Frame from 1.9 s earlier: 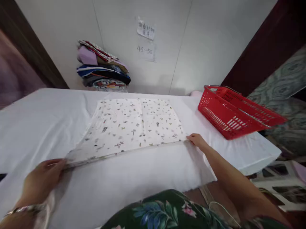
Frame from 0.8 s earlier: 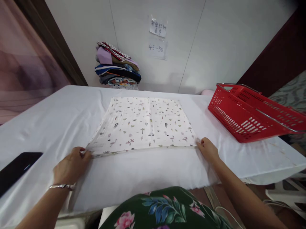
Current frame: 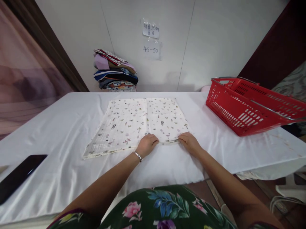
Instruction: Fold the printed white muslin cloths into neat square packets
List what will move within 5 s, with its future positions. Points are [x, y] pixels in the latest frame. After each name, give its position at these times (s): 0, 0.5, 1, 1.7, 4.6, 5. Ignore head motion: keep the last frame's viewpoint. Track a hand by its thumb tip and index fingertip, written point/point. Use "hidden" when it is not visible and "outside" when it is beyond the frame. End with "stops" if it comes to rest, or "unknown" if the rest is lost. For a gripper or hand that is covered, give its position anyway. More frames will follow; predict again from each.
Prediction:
left hand: [158, 141]/[159, 143] [162, 142]/[167, 143] [169, 141]/[168, 142] [167, 139]/[167, 141] unknown

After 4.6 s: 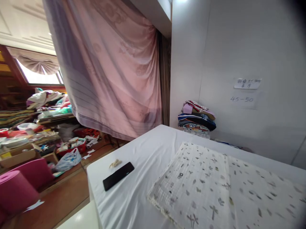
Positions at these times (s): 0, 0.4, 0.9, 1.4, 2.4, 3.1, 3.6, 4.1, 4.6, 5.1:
printed white muslin cloth: hidden hidden [218, 192] [228, 203] [223, 200] [221, 198] [220, 196] [219, 195] [222, 195] [225, 201]

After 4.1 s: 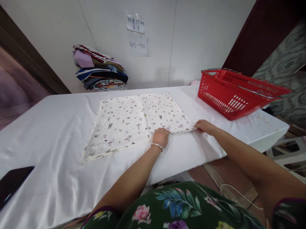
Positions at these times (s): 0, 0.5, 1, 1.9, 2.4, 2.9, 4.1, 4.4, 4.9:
left hand: [168, 134]/[170, 133] [163, 136]/[168, 134] [163, 136]/[166, 133] [165, 134]/[165, 135] [165, 133]/[165, 134] [165, 134]/[165, 135] [140, 143]/[142, 142] [139, 142]/[141, 141] [138, 144]/[139, 141]
right hand: [194, 127]/[195, 127] [196, 128]/[196, 126] [181, 133]/[179, 133] [182, 133]/[179, 133] [183, 131]/[180, 131] [184, 132]/[181, 131] [172, 135]/[169, 135] [165, 137]/[163, 137] [160, 137]/[158, 139]

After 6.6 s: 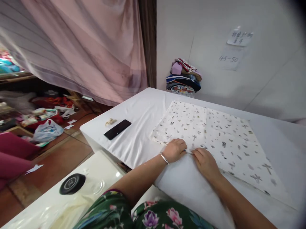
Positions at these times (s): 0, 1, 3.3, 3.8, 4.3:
printed white muslin cloth: [208, 134] [209, 136] [210, 139] [207, 140] [205, 140]
left hand: [186, 153]/[186, 150] [152, 135]/[149, 138] [164, 157]/[164, 148] [175, 114]/[172, 113] [182, 108]/[181, 107]

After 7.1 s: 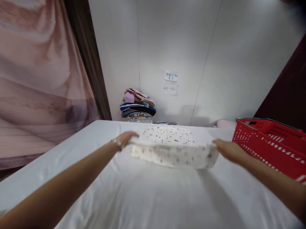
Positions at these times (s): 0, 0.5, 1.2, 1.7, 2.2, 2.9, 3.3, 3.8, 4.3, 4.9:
printed white muslin cloth: [171, 146] [171, 108] [168, 161] [169, 172] [170, 175] [170, 172] [170, 172] [170, 173] [169, 173] [171, 168]
left hand: [140, 132]/[139, 134] [137, 91]/[136, 91] [125, 191]/[124, 190] [114, 219]/[112, 221] outside outside outside outside/[158, 221] [147, 223]/[155, 220] [149, 180]/[155, 179]
right hand: [218, 145]/[214, 143] [227, 104]/[222, 101] [227, 203]/[217, 193] outside/[222, 223] outside outside outside outside/[192, 228] outside/[199, 218] [195, 179]/[194, 178]

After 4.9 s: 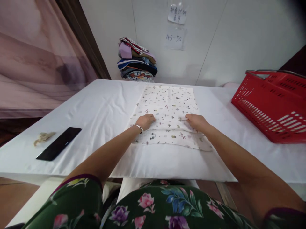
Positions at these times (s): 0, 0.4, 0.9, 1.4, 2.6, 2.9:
left hand: [150, 120]/[155, 121] [154, 123]/[157, 123] [151, 136]/[157, 134] [152, 136]/[158, 133] [177, 139]/[179, 139] [175, 144]/[179, 140]
right hand: [188, 120]/[187, 120] [191, 125]/[189, 125] [192, 139]/[186, 137] [189, 142]/[184, 140] [191, 144]/[186, 138] [198, 143]/[191, 137]

